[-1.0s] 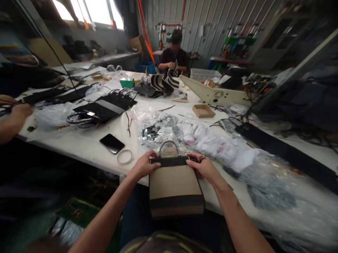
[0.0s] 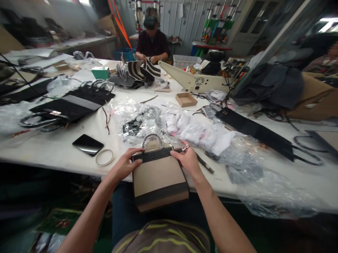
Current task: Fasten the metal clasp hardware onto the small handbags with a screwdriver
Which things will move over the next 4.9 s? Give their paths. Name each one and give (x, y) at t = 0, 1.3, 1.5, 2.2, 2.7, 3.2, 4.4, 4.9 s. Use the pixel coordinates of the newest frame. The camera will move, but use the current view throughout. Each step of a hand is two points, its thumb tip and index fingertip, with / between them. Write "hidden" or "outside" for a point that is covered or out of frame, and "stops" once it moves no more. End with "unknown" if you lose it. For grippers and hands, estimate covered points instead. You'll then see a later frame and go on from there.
right hand: (169, 151)/(178, 140) (238, 159)/(246, 154) (243, 159)/(249, 158) (276, 172)/(274, 173) (182, 145)/(177, 145) (152, 129)/(148, 129) (129, 118)/(132, 118) (127, 117)/(133, 118)

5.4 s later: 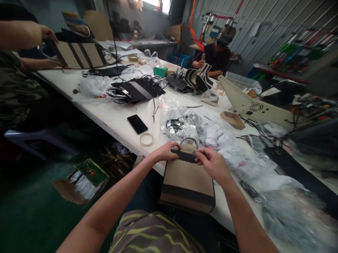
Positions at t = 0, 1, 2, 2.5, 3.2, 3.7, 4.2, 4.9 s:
silver metal clasp plate: (196, 154) (195, 164) (191, 162) stops
dark flat-bladed screwdriver tool: (233, 182) (233, 182) (233, 182) (233, 182) (233, 182) (233, 182) (233, 182) (258, 195)
left hand: (177, 157)/(181, 150) (187, 165)/(187, 162) (186, 164)/(188, 162) (186, 164)/(188, 161) (186, 166)/(188, 162) (185, 165)/(188, 162) (191, 165)/(188, 161) (188, 166)/(188, 163)
right hand: (195, 151)/(194, 152) (200, 164)/(197, 163) (194, 161)/(189, 161) (194, 160)/(189, 161) (194, 161)/(189, 162) (199, 166)/(190, 163) (197, 167)/(190, 163) (255, 182)/(261, 181)

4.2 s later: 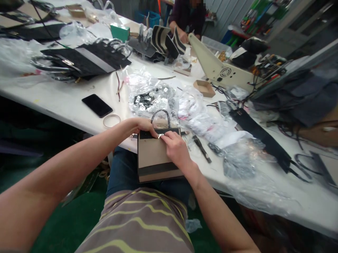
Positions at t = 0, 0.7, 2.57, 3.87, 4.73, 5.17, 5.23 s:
dark flat-bladed screwdriver tool: (201, 148) (218, 152) (171, 127) (170, 127) (177, 128) (173, 129) (173, 129)
right hand: (167, 140)/(160, 138) (217, 142)/(221, 140) (173, 113)/(175, 131) (171, 109)/(175, 129) (181, 109)/(183, 130) (177, 111)/(178, 131) (179, 111)/(179, 131)

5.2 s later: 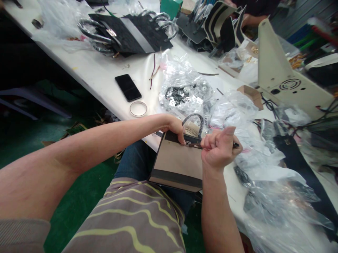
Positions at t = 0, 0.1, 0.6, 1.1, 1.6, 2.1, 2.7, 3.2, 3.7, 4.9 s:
dark flat-bladed screwdriver tool: (215, 146) (216, 146) (212, 146) (209, 147) (214, 148) (201, 132) (212, 147) (211, 135) (210, 147) (199, 145)
right hand: (232, 126)/(217, 148) (235, 125)/(219, 148) (227, 127)/(213, 147) (220, 128)/(209, 148) (231, 128)/(217, 149) (204, 102)/(206, 122) (226, 125)/(212, 146) (219, 104)/(215, 128) (228, 135)/(211, 153) (211, 125)/(201, 146)

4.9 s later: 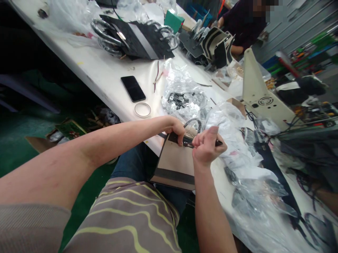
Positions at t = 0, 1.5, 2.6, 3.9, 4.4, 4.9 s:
small tan and black handbag: (176, 161) (183, 164) (189, 175) (182, 162) stops
silver metal clasp plate: (186, 144) (189, 146) (190, 162) (186, 143) stops
dark flat-bladed screwdriver tool: (205, 144) (236, 167) (241, 170) stops
right hand: (217, 127)/(205, 146) (242, 137)/(242, 154) (217, 174)/(207, 163) (204, 148)/(203, 146) (205, 148)/(203, 140) (215, 145)/(211, 140)

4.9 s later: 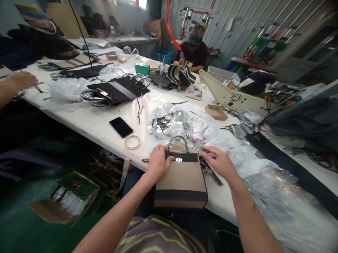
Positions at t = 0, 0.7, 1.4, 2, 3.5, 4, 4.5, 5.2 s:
small tan and black handbag: (181, 180) (181, 179) (181, 180) (180, 180) (178, 182) (176, 186) stops
left hand: (171, 157)/(168, 152) (171, 157)/(167, 153) (171, 156)/(167, 153) (171, 156)/(167, 153) (162, 157)/(161, 154) (159, 158)/(162, 154) stops
right hand: (202, 154)/(199, 149) (199, 150)/(196, 152) (201, 147)/(201, 147) (203, 149)/(204, 148) (181, 162)/(177, 157) (164, 161)/(161, 159) (163, 160)/(160, 159) (163, 157)/(162, 156)

